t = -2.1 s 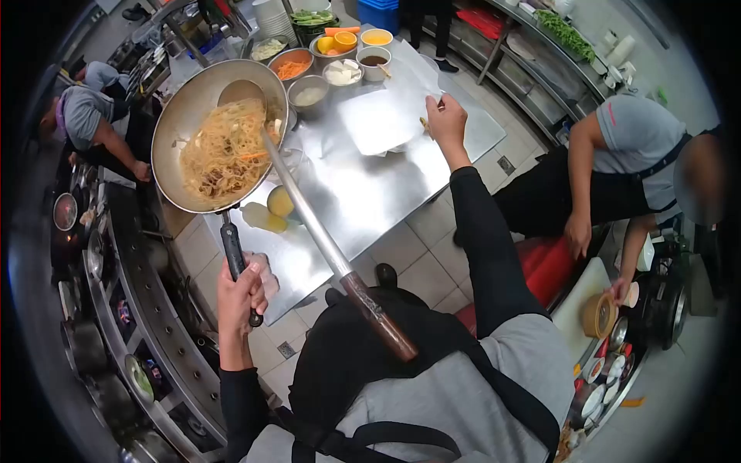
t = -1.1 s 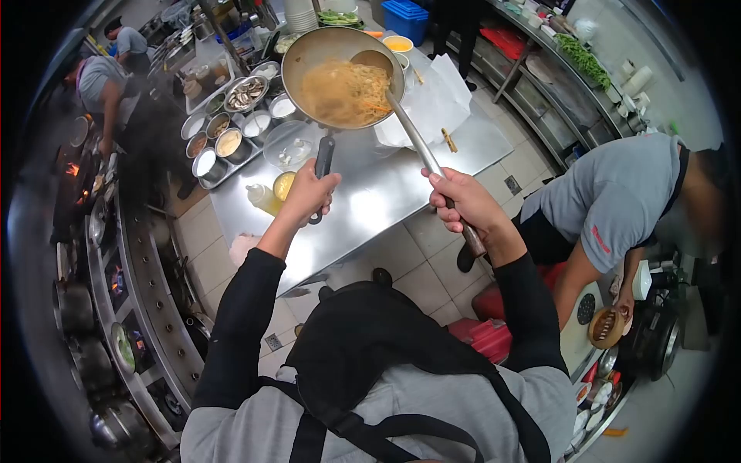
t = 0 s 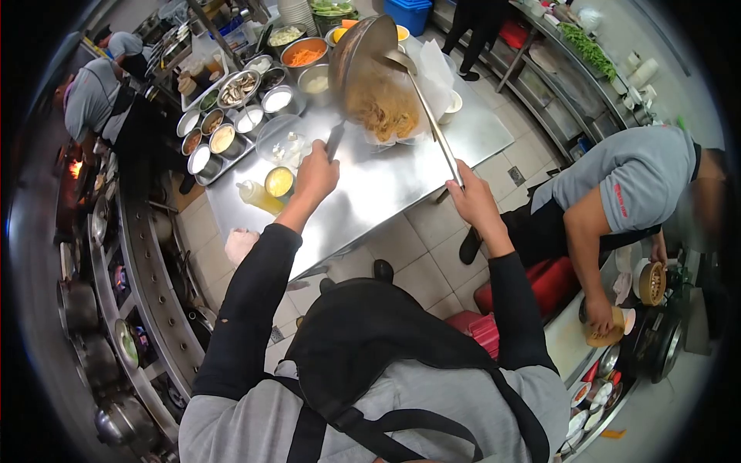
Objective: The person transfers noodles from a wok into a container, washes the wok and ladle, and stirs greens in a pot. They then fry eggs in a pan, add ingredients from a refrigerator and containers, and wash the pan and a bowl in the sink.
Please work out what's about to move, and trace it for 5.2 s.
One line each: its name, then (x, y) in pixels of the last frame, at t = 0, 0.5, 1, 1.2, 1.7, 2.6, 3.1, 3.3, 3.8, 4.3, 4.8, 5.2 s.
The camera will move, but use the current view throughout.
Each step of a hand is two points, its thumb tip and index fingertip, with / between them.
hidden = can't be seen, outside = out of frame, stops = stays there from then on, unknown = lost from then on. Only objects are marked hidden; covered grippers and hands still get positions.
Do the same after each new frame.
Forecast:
steel wok with black handle: (364, 64) (374, 52) (367, 41) (343, 39) (104, 247) outside outside outside outside stops
long steel ladle with wooden grip: (431, 118) (417, 140) (407, 143) (410, 119) (115, 291) (124, 421) (152, 455) outside outside outside outside outside
left hand: (336, 160)/(323, 149) (340, 141)/(329, 131) (329, 137)/(315, 126) (327, 138)/(316, 122) (170, 344)/(168, 332) (168, 457)/(171, 460) outside outside outside outside outside outside
right hand: (450, 182)/(455, 163) (446, 213)/(452, 189) (434, 231)/(441, 207) (426, 221)/(423, 204) (224, 321)/(238, 316) (144, 402)/(141, 397) (161, 438)/(157, 434) (176, 459)/(173, 457) outside outside outside outside

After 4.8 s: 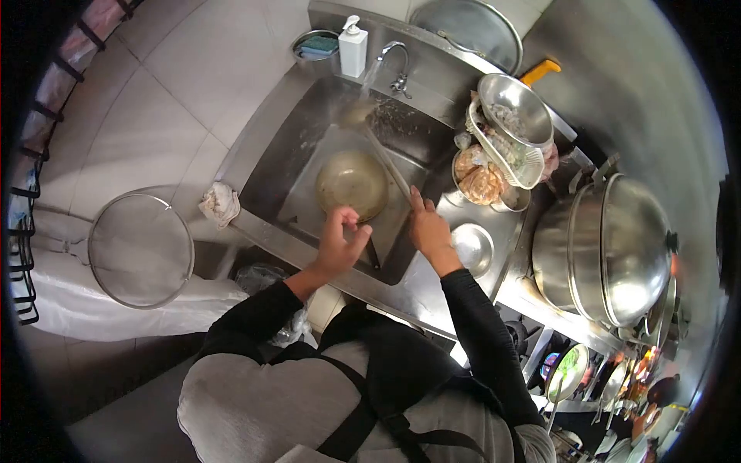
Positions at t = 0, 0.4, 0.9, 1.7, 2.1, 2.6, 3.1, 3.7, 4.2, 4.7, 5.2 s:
long steel ladle with wooden grip: (386, 160) (443, 215) (691, 284) hidden hidden (655, 294) stops
left hand: (367, 229)/(354, 219) (428, 328)/(425, 320) (445, 345)/(441, 341) (451, 391)/(457, 385) (478, 389)/(485, 381) (499, 443)/(498, 438) (532, 427)/(523, 428) (535, 427)/(528, 430) outside outside outside
right hand: (412, 218)/(420, 194) (470, 274)/(479, 260) (668, 317)/(678, 311) (641, 373)/(645, 368) (505, 437)/(503, 437) (553, 430)/(558, 428) (541, 444)/(543, 440) (544, 440)/(546, 436) (554, 442)/(546, 436) (551, 445)/(550, 445) (541, 411)/(540, 410)

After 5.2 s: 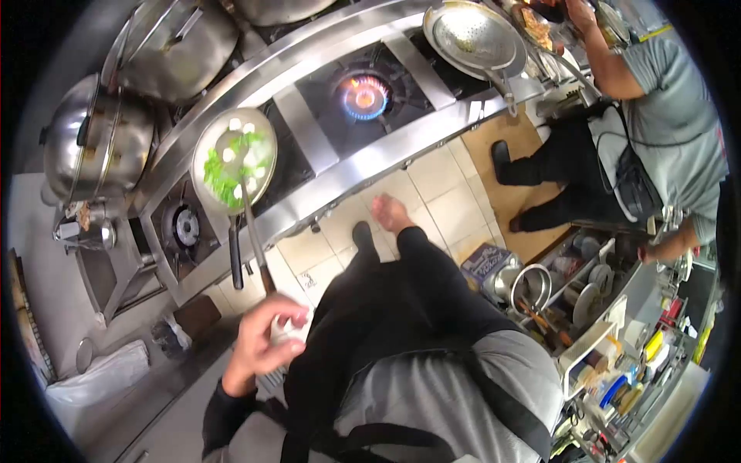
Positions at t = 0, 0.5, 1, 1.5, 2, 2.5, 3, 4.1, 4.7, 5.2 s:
round wire mesh skimmer: outside outside outside outside outside outside outside outside (497, 34) (470, 33)
golden fried food piece: hidden hidden hidden outside outside outside outside outside (494, 23) (462, 25)
left hand: (303, 345)/(300, 314) (310, 317)/(298, 303) (332, 288)/(322, 268) (362, 284)/(347, 263) (362, 284)/(349, 265) (342, 283)/(329, 264) (339, 284)/(326, 265) (343, 258)/(338, 235) (381, 238)/(378, 217) (363, 327)/(360, 320)
right hand: (383, 194)/(376, 196) (370, 180)/(361, 181) (360, 199)/(361, 208) outside outside outside outside (569, 45)/(558, 49) (517, 122)/(502, 126) (471, 136)/(466, 138)

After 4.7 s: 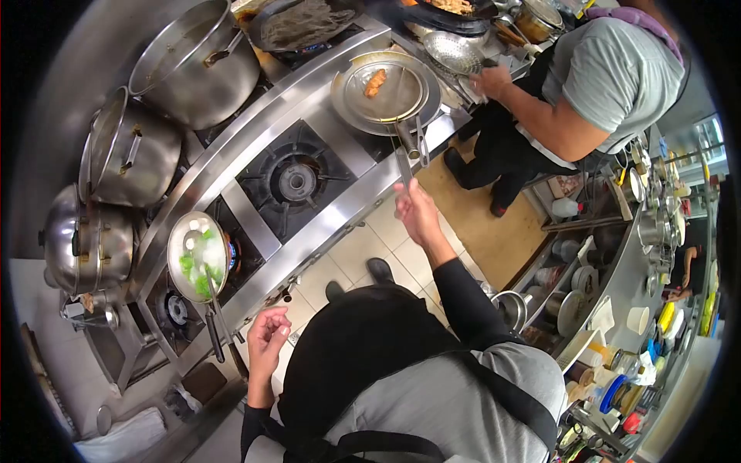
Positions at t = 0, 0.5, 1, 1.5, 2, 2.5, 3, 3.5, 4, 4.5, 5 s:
long steel ladle with dark grip: (212, 289) (212, 289) (212, 289) (220, 302) (225, 264) (221, 262) (226, 270) (231, 283) (226, 271) (213, 278) (212, 305)
left hand: (287, 327)/(284, 310) (311, 386)/(310, 381) (313, 415)/(316, 415) (231, 372)/(244, 357) (230, 379)/(233, 373) (184, 276)/(185, 274) (162, 258)/(163, 257) (182, 257)/(177, 256) (168, 275)/(168, 273) (207, 334)/(217, 335) (205, 342)/(207, 344)
right hand: (413, 183)/(400, 191) (414, 182)/(410, 185) (398, 201)/(395, 213) (213, 324)/(222, 339) (252, 317)/(240, 300) (262, 309)/(239, 295) (265, 313)/(250, 297) (269, 340)/(253, 323) (254, 343)/(252, 325) (221, 318)/(227, 316) (211, 351)/(212, 346)

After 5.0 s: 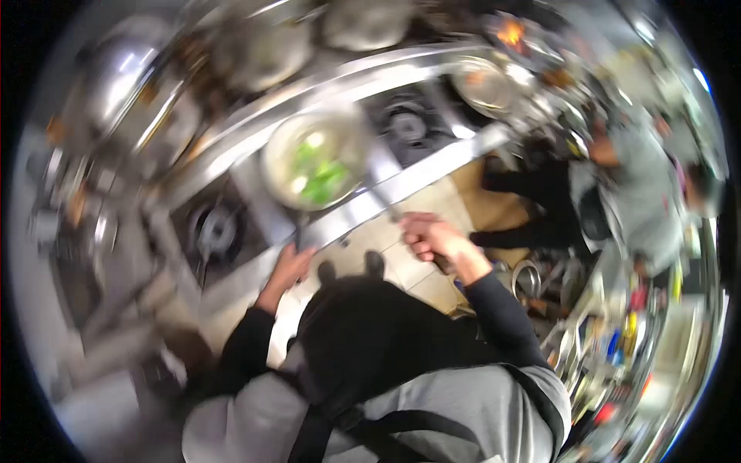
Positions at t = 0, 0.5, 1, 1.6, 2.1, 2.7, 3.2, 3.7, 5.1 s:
pan of soup with greens: (315, 161) (379, 184) (460, 299) (489, 395) (500, 416) (498, 439) (493, 456) (488, 448) (488, 457)
long steel ladle with dark grip: (373, 191) (415, 238) (451, 359) (461, 437) (468, 448) outside outside outside outside
left hand: (313, 249)/(308, 255) (335, 286)/(327, 282) (386, 367)/(380, 364) (420, 427)/(417, 421) (436, 459)/(434, 456) outside stops
right hand: (406, 226)/(399, 225) (455, 313)/(455, 311) (461, 431)/(459, 425) outside outside outside outside outside outside

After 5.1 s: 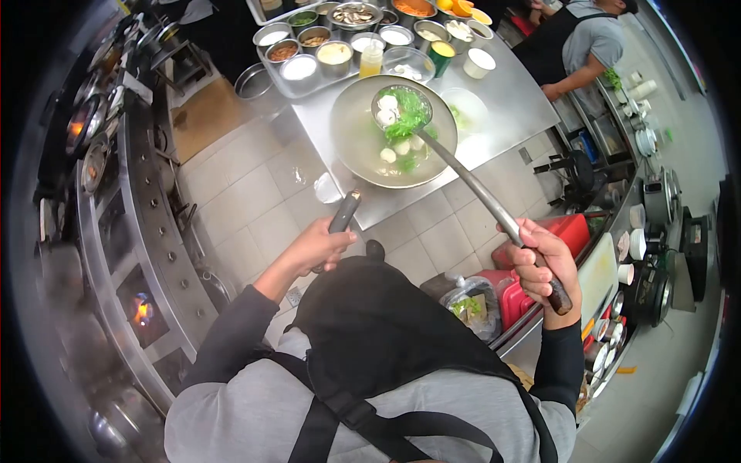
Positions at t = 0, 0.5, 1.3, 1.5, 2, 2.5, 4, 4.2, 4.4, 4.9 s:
pan of soup with greens: (394, 132) (400, 125) (437, 97) (448, 91) (450, 77) (403, 94) (396, 95) (405, 87) (425, 84) (445, 72)
long steel ladle with dark grip: (465, 176) (541, 153) (535, 179) (537, 176) (544, 179) (522, 140) (537, 158) (538, 163) (539, 174) (541, 166)
left hand: (355, 238)/(348, 237) (359, 232)/(349, 229) (378, 200)/(369, 197) (384, 190)/(375, 188) (385, 183)/(376, 181) (372, 205)/(362, 202) (364, 203)/(352, 201) (364, 194)/(353, 191) (373, 187)/(363, 185) (373, 168)/(365, 169)
right hand: (527, 228)/(509, 225) (586, 209)/(565, 201) (541, 218)/(538, 212) (534, 230)/(542, 218) (553, 215)/(551, 219) (559, 240)/(557, 217) (578, 214)/(562, 205) (572, 213)/(567, 210) (555, 212)/(553, 213) (536, 209)/(536, 204)

